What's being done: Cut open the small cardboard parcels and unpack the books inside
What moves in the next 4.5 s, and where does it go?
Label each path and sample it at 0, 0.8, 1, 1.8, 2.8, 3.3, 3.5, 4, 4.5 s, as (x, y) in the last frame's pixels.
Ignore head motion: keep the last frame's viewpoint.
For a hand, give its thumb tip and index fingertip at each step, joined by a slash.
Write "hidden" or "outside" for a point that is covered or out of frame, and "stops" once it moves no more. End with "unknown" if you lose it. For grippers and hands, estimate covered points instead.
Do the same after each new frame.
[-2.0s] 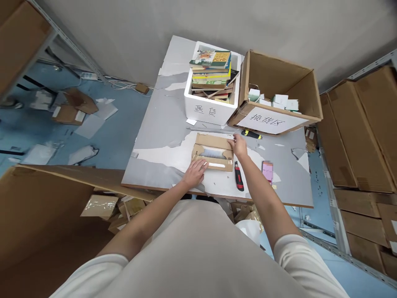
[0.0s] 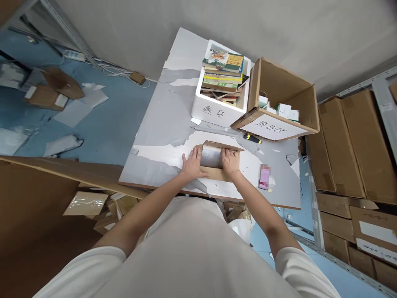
small taped cardboard parcel: (216, 161) (216, 159) (216, 148) (225, 149) stops
yellow and purple cartoon book: (212, 156) (226, 145) (259, 148) (253, 183) (264, 168) (253, 173) (252, 173) (279, 184) (280, 169)
white foam wrapping sheet: (212, 156) (229, 147) (249, 148) (213, 143) (170, 146) (162, 157) stops
left hand: (209, 175)/(201, 150) (210, 167)/(201, 144) (220, 164)/(206, 141) (230, 169)/(226, 160) (169, 151)/(153, 137) (220, 173)/(218, 168) (222, 180)/(219, 171) (240, 187)/(239, 178) (243, 187)/(232, 175)
right hand: (226, 157)/(223, 149) (240, 157)/(241, 154) (260, 158)/(263, 153) (261, 175)/(258, 164) (282, 153)/(279, 151) (267, 146)/(261, 140) (275, 144)/(266, 144) (285, 153)/(278, 138) (290, 146)/(283, 139)

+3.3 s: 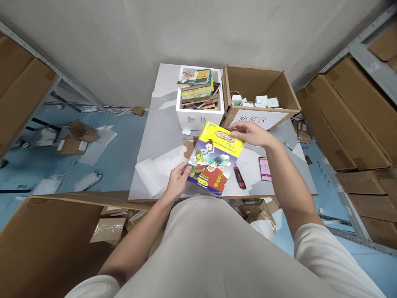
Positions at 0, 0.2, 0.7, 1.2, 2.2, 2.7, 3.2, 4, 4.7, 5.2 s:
yellow and purple cartoon book: (215, 158) (219, 159) (243, 163) (243, 150) (230, 153) (226, 155) (211, 118) (186, 72) (186, 72) (166, 90)
white foam wrapping sheet: (161, 171) (161, 171) (161, 171) (161, 171) (161, 171) (161, 171) (161, 171) (163, 172) (166, 163) (171, 158)
left hand: (195, 166)/(197, 164) (199, 173)/(201, 168) (219, 176)/(220, 170) (220, 175)/(213, 168) (200, 172)/(212, 169) (200, 174)/(203, 172) (182, 153)/(188, 152) (173, 179)/(171, 172) (170, 163)/(173, 162) (162, 153)/(165, 152)
right hand: (229, 134)/(226, 130) (239, 131)/(235, 133) (247, 136)/(241, 125) (252, 129)/(247, 125) (248, 127)/(245, 131) (244, 123)/(240, 130) (234, 104)/(231, 103) (216, 89)/(218, 82) (222, 113)/(221, 108) (169, 99)/(167, 96)

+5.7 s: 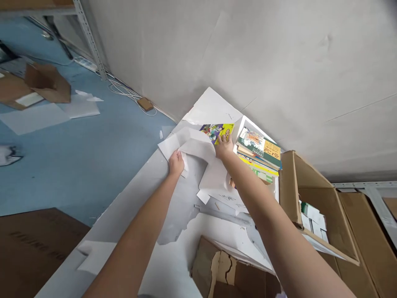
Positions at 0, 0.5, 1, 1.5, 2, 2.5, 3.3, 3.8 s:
small taped cardboard parcel: (234, 275) (234, 275) (234, 275) (234, 275) (234, 275) (236, 289) outside outside
yellow and purple cartoon book: (217, 133) (216, 132) (241, 135) (252, 179) (249, 176) (249, 176) hidden hidden
white foam wrapping sheet: (187, 147) (183, 137) (166, 184) (146, 252) (191, 278) outside outside outside
left hand: (180, 150)/(182, 148) (180, 149)/(183, 149) (161, 192)/(166, 184) (152, 278)/(163, 262) (192, 297)/(188, 288) outside outside outside
right hand: (216, 151)/(215, 143) (211, 141)/(208, 141) (274, 173)/(261, 162) (293, 225)/(277, 214) outside/(297, 278) outside unknown

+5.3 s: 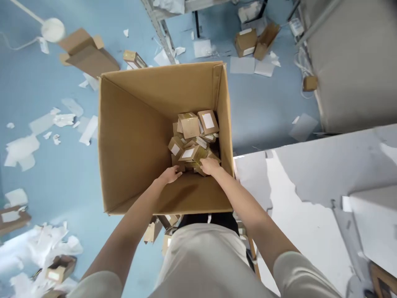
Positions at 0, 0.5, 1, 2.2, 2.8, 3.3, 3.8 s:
taped cardboard parcel with label: (189, 154) (187, 153) (188, 153) (303, 201) (300, 178) (301, 181) (297, 180)
right hand: (202, 168)/(201, 164) (191, 167)/(194, 148) (197, 152)/(203, 148) (371, 241)/(353, 209) (350, 202)/(341, 187) (368, 210)/(377, 200) (213, 161)/(213, 151)

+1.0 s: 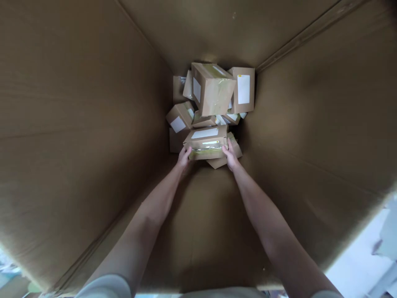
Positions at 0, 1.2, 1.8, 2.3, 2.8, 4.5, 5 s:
taped cardboard parcel with label: (207, 142) outside outside outside outside stops
larger taped cardboard parcel: (213, 88) (213, 88) (213, 88) (213, 88) (213, 88) (217, 111) outside

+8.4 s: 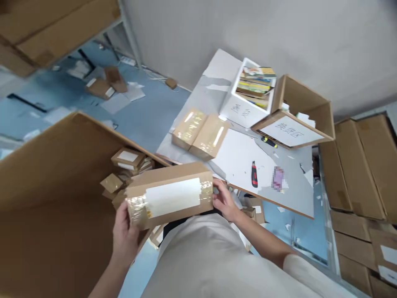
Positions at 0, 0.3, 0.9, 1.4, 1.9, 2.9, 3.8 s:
red and black utility knife: (254, 175) (254, 175) (255, 173) (255, 171) (276, 157) (248, 155) (262, 162)
taped parcel with long white label: (171, 195) (246, 185) (248, 157) (254, 156) (249, 158) stops
right hand: (213, 200)/(207, 179) (270, 195)/(262, 183) (263, 168)/(260, 163) (253, 176)/(257, 171) (273, 166)/(278, 153) (255, 160)/(245, 152) (270, 166)/(257, 160)

